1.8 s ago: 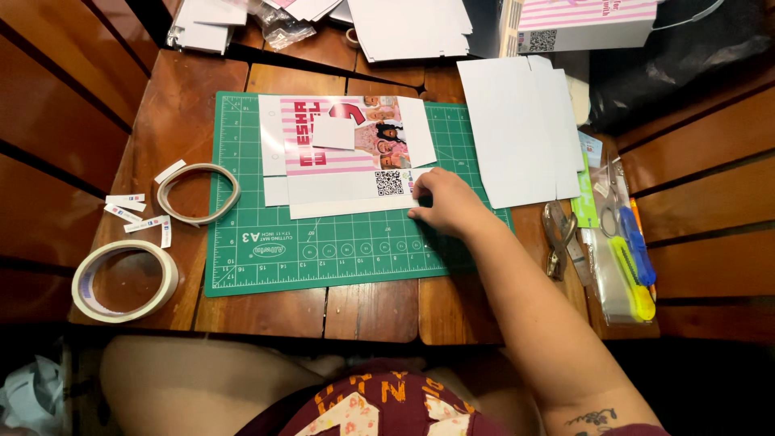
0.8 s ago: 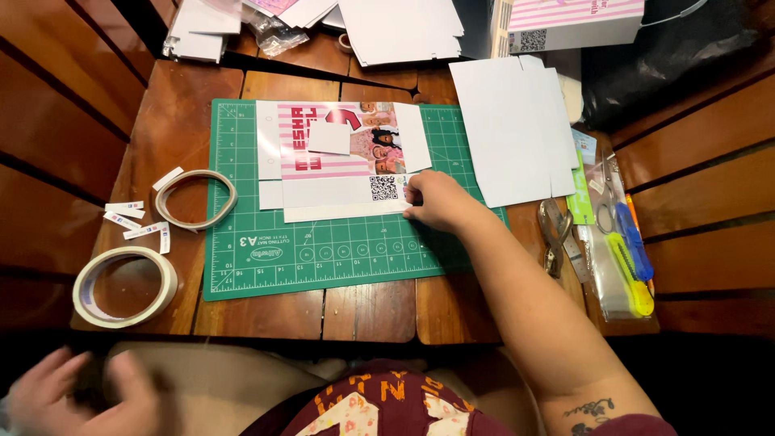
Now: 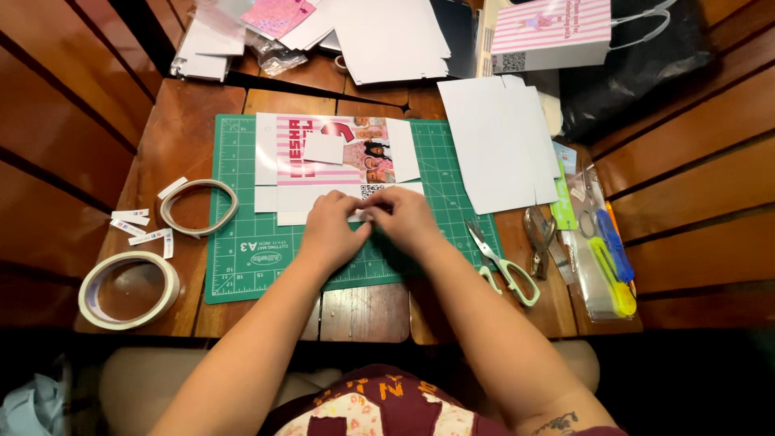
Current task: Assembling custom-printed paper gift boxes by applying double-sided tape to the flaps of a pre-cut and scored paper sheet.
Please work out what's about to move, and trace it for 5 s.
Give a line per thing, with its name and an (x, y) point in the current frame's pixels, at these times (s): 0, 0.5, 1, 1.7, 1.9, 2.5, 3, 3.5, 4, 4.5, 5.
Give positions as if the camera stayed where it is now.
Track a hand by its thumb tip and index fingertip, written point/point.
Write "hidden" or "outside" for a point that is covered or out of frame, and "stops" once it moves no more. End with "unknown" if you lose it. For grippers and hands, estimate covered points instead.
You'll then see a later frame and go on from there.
scissors with pale green handles: (498, 263) (487, 258) (497, 270) (451, 279) (425, 274) (410, 258) (408, 257) (406, 256) (402, 253) stops
left hand: (366, 227)/(362, 210) (388, 223)/(376, 199) (391, 201)/(382, 195) (370, 212)/(361, 216) (364, 207)/(351, 216) stops
right hand: (370, 211)/(365, 204) (469, 275)/(471, 260) (490, 297)/(504, 274) (450, 307)/(455, 274) (418, 307)/(428, 268) (402, 289)/(416, 253) (406, 285)/(415, 254) (404, 283)/(412, 252) (398, 278)/(407, 249) stops

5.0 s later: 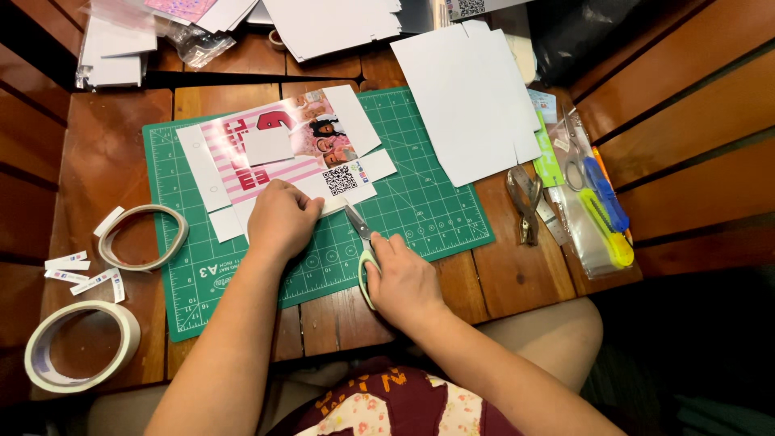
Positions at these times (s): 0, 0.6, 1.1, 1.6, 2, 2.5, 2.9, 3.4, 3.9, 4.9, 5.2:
scissors with pale green handles: (368, 247) (368, 245) (368, 243) (371, 237) (368, 236) (370, 237) (459, 237) (507, 238) (516, 248) stops
small white tape offcut: hidden hidden hidden hidden hidden hidden (321, 202) (300, 244) (290, 241) hidden hidden
left hand: (318, 204)/(309, 220) (316, 202)/(309, 221) (317, 203)/(309, 220) (319, 201)/(309, 220) (317, 201)/(309, 219) (315, 200)/(308, 218) (304, 195)/(301, 209) (286, 246)/(280, 260) (282, 245)/(275, 258) outside outside
right hand: (369, 268)/(373, 238) (370, 270)/(375, 236) (370, 267)/(374, 233) (374, 266)/(378, 228) (372, 260)/(374, 229) (375, 260)/(375, 230) (459, 265)/(463, 227) (480, 241)/(480, 223) (331, 230)/(333, 202) (354, 219)/(354, 205) (353, 223)/(355, 208)

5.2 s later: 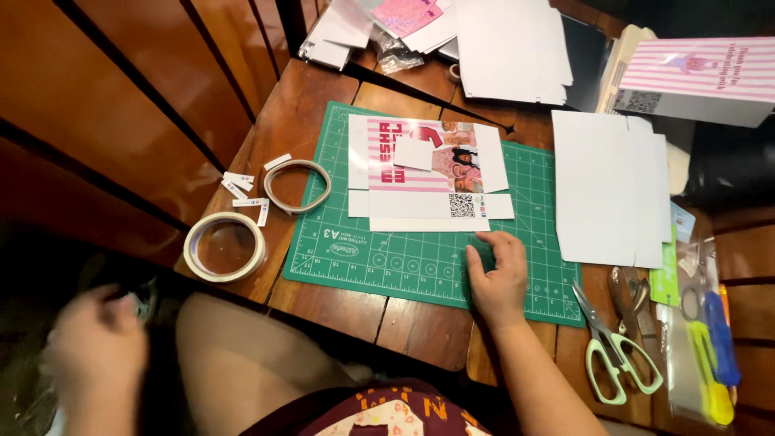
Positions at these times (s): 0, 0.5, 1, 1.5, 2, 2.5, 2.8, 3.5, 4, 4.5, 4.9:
wide white tape roll: (225, 247) (253, 254) (409, 336) (429, 347) (435, 336) (429, 348) (453, 316) (497, 306) (543, 269) (520, 248) (519, 246)
left hand: (130, 303)/(118, 298) (260, 281)/(257, 268) (367, 364)/(383, 360) (397, 366)/(420, 331) (394, 339)/(411, 322) (409, 329)/(406, 328) (453, 293)/(449, 292) (483, 298)/(483, 290) (450, 229)/(451, 226) (455, 226)/(453, 224) (456, 226)/(454, 225)
right hand: (472, 248)/(479, 237) (473, 265)/(475, 254) (459, 325)/(433, 301) (482, 357)/(455, 326) (472, 351)/(453, 318) (463, 320)/(442, 301) (453, 336)/(470, 294) (512, 305)/(515, 300) (503, 252)/(511, 255) (484, 222)/(489, 222) (482, 222)/(486, 221)

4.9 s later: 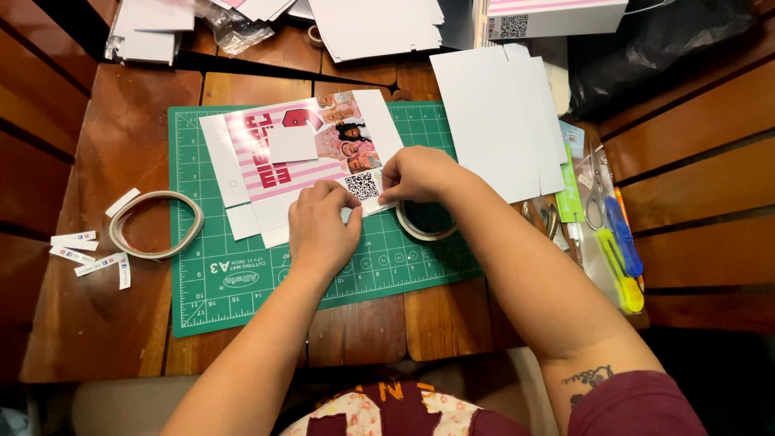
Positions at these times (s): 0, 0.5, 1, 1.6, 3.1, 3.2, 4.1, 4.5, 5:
wide white tape roll: (427, 213) (427, 214) (427, 213) (428, 215) (424, 218) (424, 218) (443, 192) (423, 189) (411, 177)
left hand: (358, 212)/(355, 211) (358, 211)/(355, 212) (358, 212)/(355, 212) (358, 211)/(355, 212) (366, 214)/(363, 210) (366, 214)/(363, 210) (368, 219)/(377, 204) (387, 233)/(381, 199) (391, 235)/(391, 201)
right hand: (383, 200)/(387, 197) (382, 198)/(386, 196) (383, 199)/(387, 197) (383, 197)/(387, 196) (385, 194)/(389, 195) (385, 194)/(389, 194) (382, 189)/(394, 180) (395, 181)/(404, 172) (389, 179)/(390, 165)

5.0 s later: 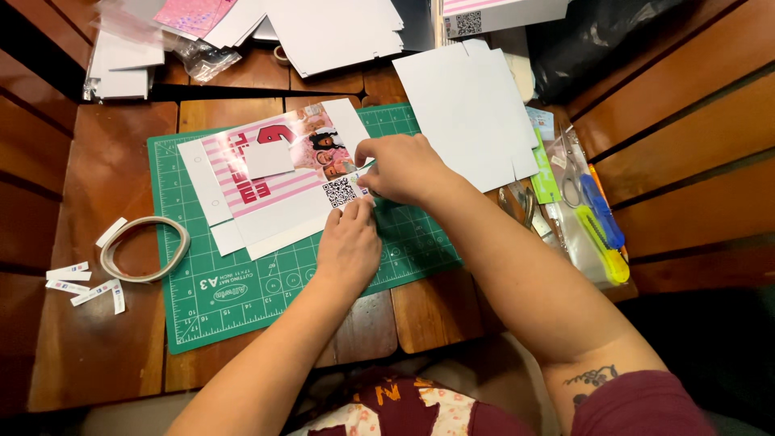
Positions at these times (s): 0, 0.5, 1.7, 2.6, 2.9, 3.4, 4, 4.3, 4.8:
scissors with pale green handles: hidden (546, 255) (512, 264) (416, 253) (409, 248) (405, 246) (399, 243) (403, 244) (438, 253)
wide white tape roll: (383, 176) (360, 184) (371, 167) (374, 166) (375, 166) (374, 166) (374, 166) (373, 166) (354, 156)
left hand: (374, 234)/(370, 201) (371, 221)/(366, 213) (358, 192)/(347, 184) (359, 189)/(347, 184) (361, 189)/(351, 184) (361, 189)/(351, 185) (361, 189)/(350, 185) (358, 190)/(348, 186) (344, 182)/(337, 175)
right hand: (362, 180)/(361, 167) (351, 171)/(349, 171) (517, 287)/(526, 255) (413, 278)/(427, 244) (409, 269)/(420, 239) (405, 266)/(416, 235) (400, 262)/(411, 233) (405, 262)/(412, 235) (438, 274)/(451, 236)

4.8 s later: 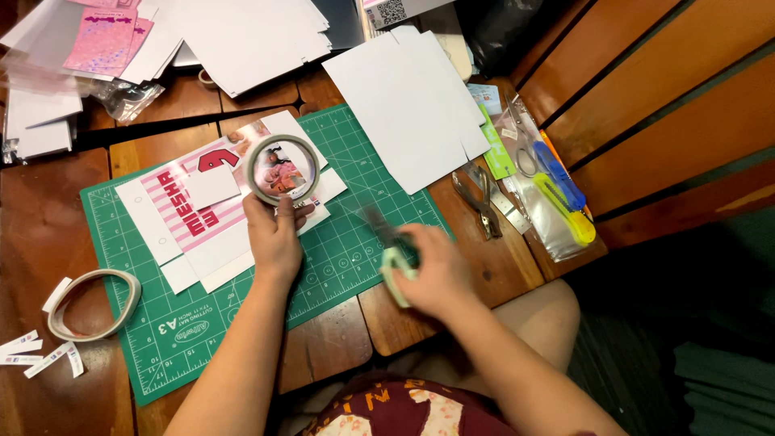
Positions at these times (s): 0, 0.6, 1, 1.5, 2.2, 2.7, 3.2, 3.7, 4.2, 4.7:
pink printed gift box sheet: (230, 200) (230, 200) (230, 200) (234, 202) (261, 195) (266, 229) (238, 204) (218, 199) stops
scissors with pale green handles: (394, 251) (499, 217) (512, 230) stops
wide white tape roll: (283, 171) (165, 323) (163, 331) (131, 369) (0, 395) (15, 254) outside stops
thin bent tape roll: (94, 305) (94, 305) (94, 305) (94, 305) (94, 305) (94, 305) (93, 304) (75, 314) (319, 359) (294, 305)
left hand: (282, 198)/(274, 192) (157, 357)/(151, 330) (163, 360)/(156, 332) (135, 401)/(128, 372) (33, 409)/(25, 385) (23, 252)/(34, 261) (93, 325)/(62, 309) (105, 340)/(93, 340) (287, 404)/(284, 405) (250, 325)/(265, 306)
right hand: (394, 273)/(401, 232) (482, 223)/(484, 206) (303, 248)/(313, 211) (328, 188)/(342, 168) (361, 198)/(363, 191) (335, 294)/(339, 295) (278, 277)/(289, 273) (280, 290)/(289, 308) (298, 320)/(276, 332) (308, 305)/(307, 292)

